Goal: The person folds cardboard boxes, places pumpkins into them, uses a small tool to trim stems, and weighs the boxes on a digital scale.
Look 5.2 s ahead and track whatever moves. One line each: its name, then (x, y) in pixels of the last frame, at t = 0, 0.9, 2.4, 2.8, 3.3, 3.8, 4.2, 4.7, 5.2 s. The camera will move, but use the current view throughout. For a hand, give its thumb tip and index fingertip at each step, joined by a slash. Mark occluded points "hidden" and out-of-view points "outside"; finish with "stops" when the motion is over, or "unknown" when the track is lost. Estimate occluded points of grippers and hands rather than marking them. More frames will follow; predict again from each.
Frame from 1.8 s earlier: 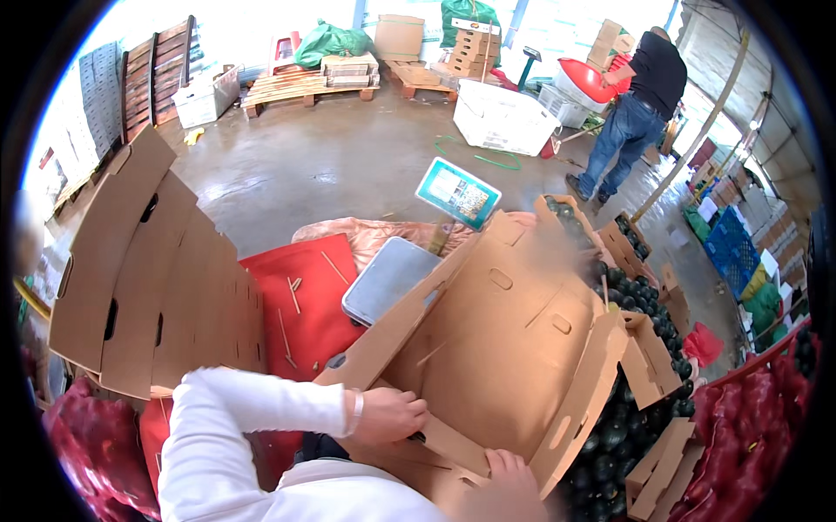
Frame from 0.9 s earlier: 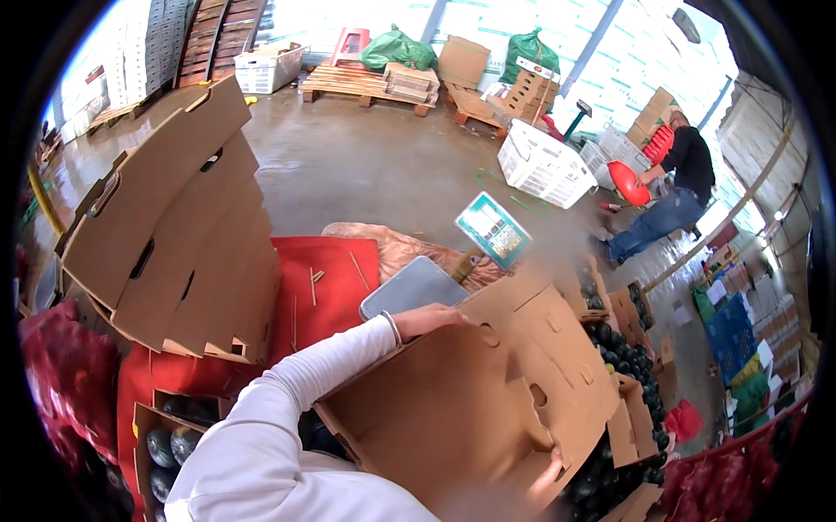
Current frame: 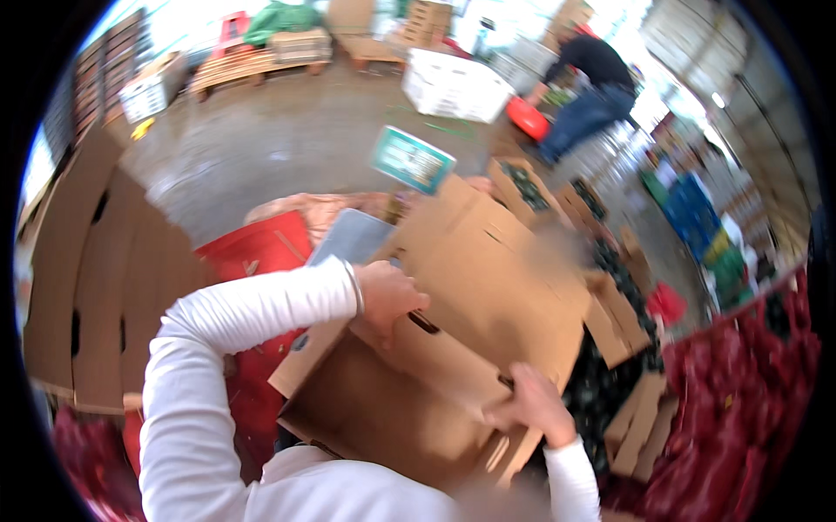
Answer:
brown cardboard box: (405, 398) (641, 342) stops
brown cardboard box: (496, 281) (532, 355) (494, 324) (577, 288) (440, 364) (453, 419) (604, 360) (688, 373) (688, 373)
brown cardboard box: hidden hidden (523, 291) (523, 291) (523, 291) (523, 291) (523, 291) (482, 344) (480, 360)
left hand: (393, 334)/(412, 306) (363, 328)/(392, 285) (366, 400)/(372, 386) (399, 234)/(411, 197) (369, 264)/(383, 268) (399, 338)/(417, 311) (368, 225)/(379, 192) (333, 321)/(325, 275) (355, 328)/(356, 326)
right hand: (497, 407)/(513, 381) (527, 430)/(555, 415) (461, 430)/(456, 409) (522, 396)/(522, 394) (524, 372)/(527, 358) (487, 414)/(505, 386) (607, 440)/(608, 449) (490, 435)/(532, 434) (511, 426)/(512, 422)

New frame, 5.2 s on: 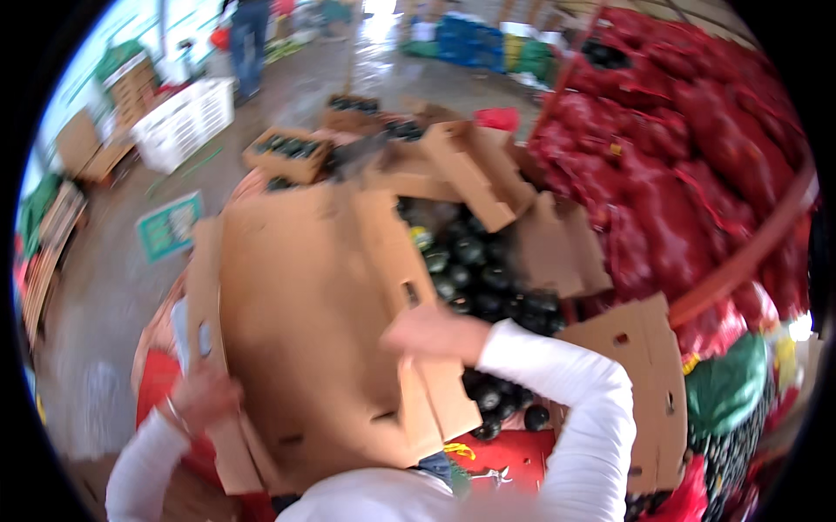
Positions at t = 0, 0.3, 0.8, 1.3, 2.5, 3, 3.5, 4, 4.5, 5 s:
brown cardboard box: (313, 333) (283, 335) (261, 326) (266, 301) (342, 363) (539, 185) stops
brown cardboard box: hidden hidden hidden (263, 443) (263, 443) (278, 336) (285, 349) (276, 327) (262, 322) (269, 271)
left hand: (225, 399)/(223, 396) (205, 449)/(201, 447) (282, 456)/(276, 426) (163, 324)/(164, 304) (224, 325)/(207, 273) (214, 407)/(200, 393) (283, 423)/(277, 376) (269, 480)/(264, 454) (272, 441)/(271, 424) (163, 319)/(173, 308)
right hand: (406, 350)/(403, 346) (449, 400)/(444, 387) (390, 407)/(369, 389) (385, 413)/(360, 403) (422, 310)/(434, 301) (417, 366)/(439, 331) (387, 373)/(371, 353) (460, 406)/(439, 393) (384, 399)/(373, 383) (385, 406)/(376, 396)

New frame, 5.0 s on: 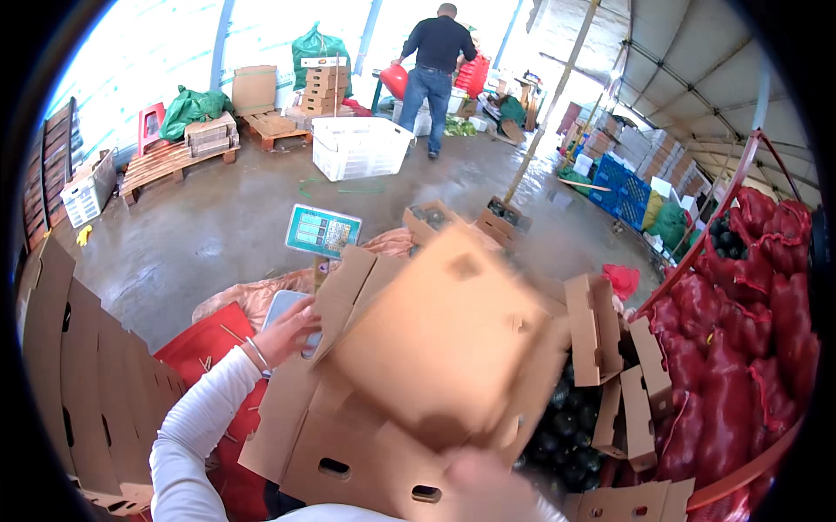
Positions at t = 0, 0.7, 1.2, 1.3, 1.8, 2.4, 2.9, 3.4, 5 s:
brown cardboard box: (451, 339) (388, 438) (423, 428) (528, 358) (591, 322) stops
brown cardboard box: (346, 450) (346, 450) (346, 450) (346, 450) (410, 391) (413, 393) (383, 359) (394, 362) (650, 348)
left hand: (309, 309)/(315, 305) (330, 350)/(340, 352) (355, 346)/(364, 305) (302, 320)/(296, 283) (288, 407)/(281, 366) (268, 321)/(272, 328) (304, 421)/(302, 417) (391, 445)/(398, 431) (274, 369)/(276, 349)
right hand: (443, 479)/(441, 469) (519, 403)/(495, 413) (516, 420)/(523, 420) (590, 415)/(593, 419) (481, 458)/(522, 432) (540, 407)/(541, 414) (486, 455)/(497, 444) (475, 447)/(471, 448) (573, 440)/(589, 431)

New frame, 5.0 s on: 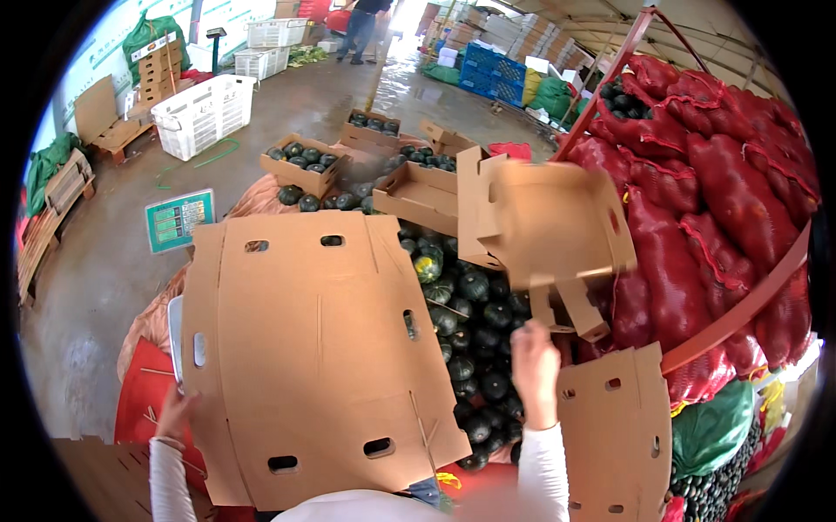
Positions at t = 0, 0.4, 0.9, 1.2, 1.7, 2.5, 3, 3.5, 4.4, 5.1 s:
brown cardboard box: (562, 222) (568, 257) stops
brown cardboard box: (320, 352) (290, 346) (289, 351) (305, 350) (293, 333) (268, 329) (326, 338) (317, 375) (366, 331) (547, 171)
brown cardboard box: hidden hidden hidden hidden hidden hidden hidden (311, 235) (311, 235) (320, 350)
left hand: (192, 388)/(185, 367) (270, 420)/(238, 379) (171, 343)/(177, 345) (174, 389)/(155, 350) (156, 316)/(146, 280) (230, 450)/(222, 441) (238, 446)/(253, 432) (172, 331)/(187, 319) (183, 325)/(164, 280) (272, 422)/(250, 374)
right hand: (508, 341)/(523, 326) (390, 402)/(413, 360) (442, 326)/(454, 332) (487, 334)/(490, 346) (516, 292)/(509, 307) (416, 405)/(422, 391) (375, 413)/(375, 413) (376, 340)/(366, 323) (475, 326)/(482, 324) (391, 391)/(388, 359)

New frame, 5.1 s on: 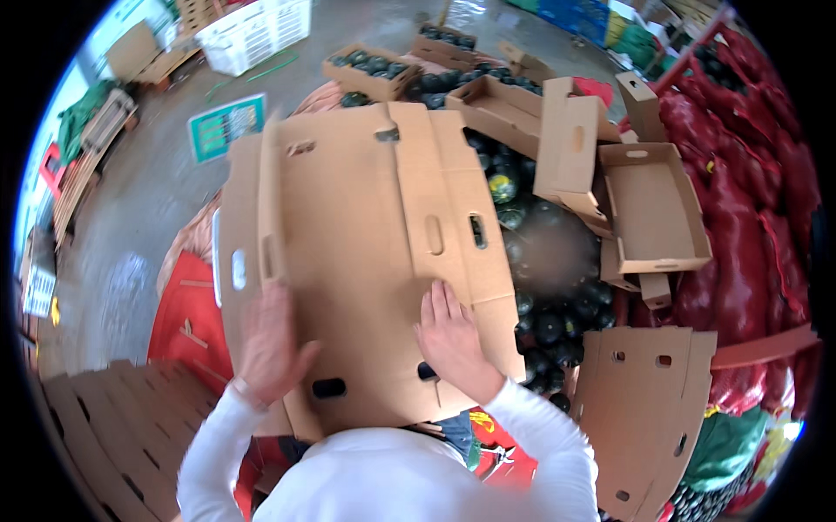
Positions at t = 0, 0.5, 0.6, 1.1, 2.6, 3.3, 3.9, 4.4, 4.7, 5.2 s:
brown cardboard box: (359, 268) (318, 315) (313, 332) (304, 274) (339, 389) (676, 165) hidden hidden hidden (622, 147)
brown cardboard box: hidden hidden hidden hidden (294, 204) (359, 237) (304, 274) (280, 302) (287, 315) (300, 333)
left hand: (298, 348)/(277, 295) (197, 314)/(200, 322) (217, 385)/(218, 377) (306, 383)/(296, 370) (278, 310)/(273, 282) (234, 299)/(231, 260) (327, 327)/(317, 297) (262, 367)/(258, 358) (267, 407)/(254, 393) (313, 428)/(325, 408)
right hand: (434, 321)/(436, 285) (528, 265)/(533, 275) (515, 336)/(512, 321) (458, 352)/(439, 322) (433, 302)/(425, 268) (556, 281)/(573, 261) (425, 315)/(408, 285) (495, 328)/(490, 309) (495, 336)/(498, 311) (446, 389)/(431, 384)

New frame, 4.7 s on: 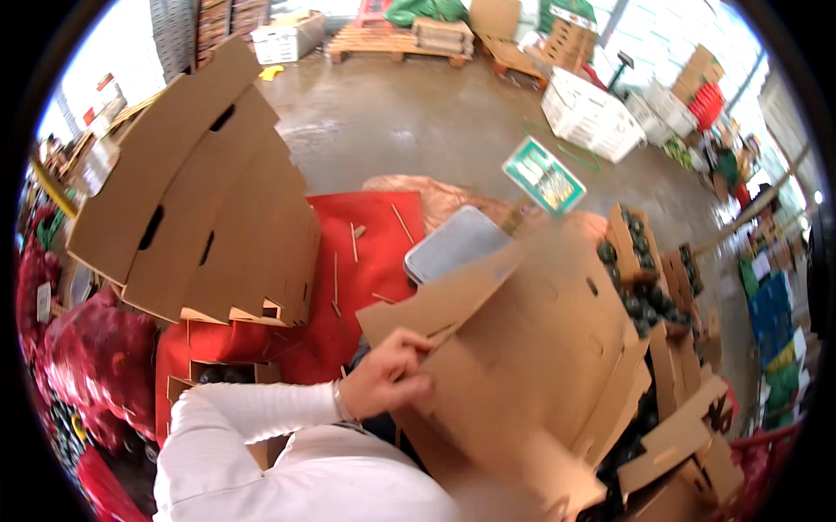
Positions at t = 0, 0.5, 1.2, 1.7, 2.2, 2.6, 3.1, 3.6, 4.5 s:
brown cardboard box: (522, 372) (548, 402) (525, 418) (554, 467) hidden (742, 478) stops
brown cardboard box: hidden hidden (620, 309) (620, 309) (536, 404) (533, 374) (509, 386) (530, 390) (509, 397)
left hand: (421, 390)/(424, 371) (419, 433)/(439, 431) (476, 275)/(488, 277) (487, 340)/(512, 324) (461, 291)/(475, 277) (461, 366)/(492, 330) (470, 298)/(473, 295) (420, 382)/(431, 361) (488, 270)/(500, 277)
right hand: (548, 502)/(563, 491) (494, 499)/(490, 488) (599, 448)/(594, 430) (550, 433)/(568, 425) (595, 505)/(615, 511) (544, 447)/(580, 436) (595, 476)/(597, 469) (544, 496)/(566, 491) (579, 448)/(595, 427)

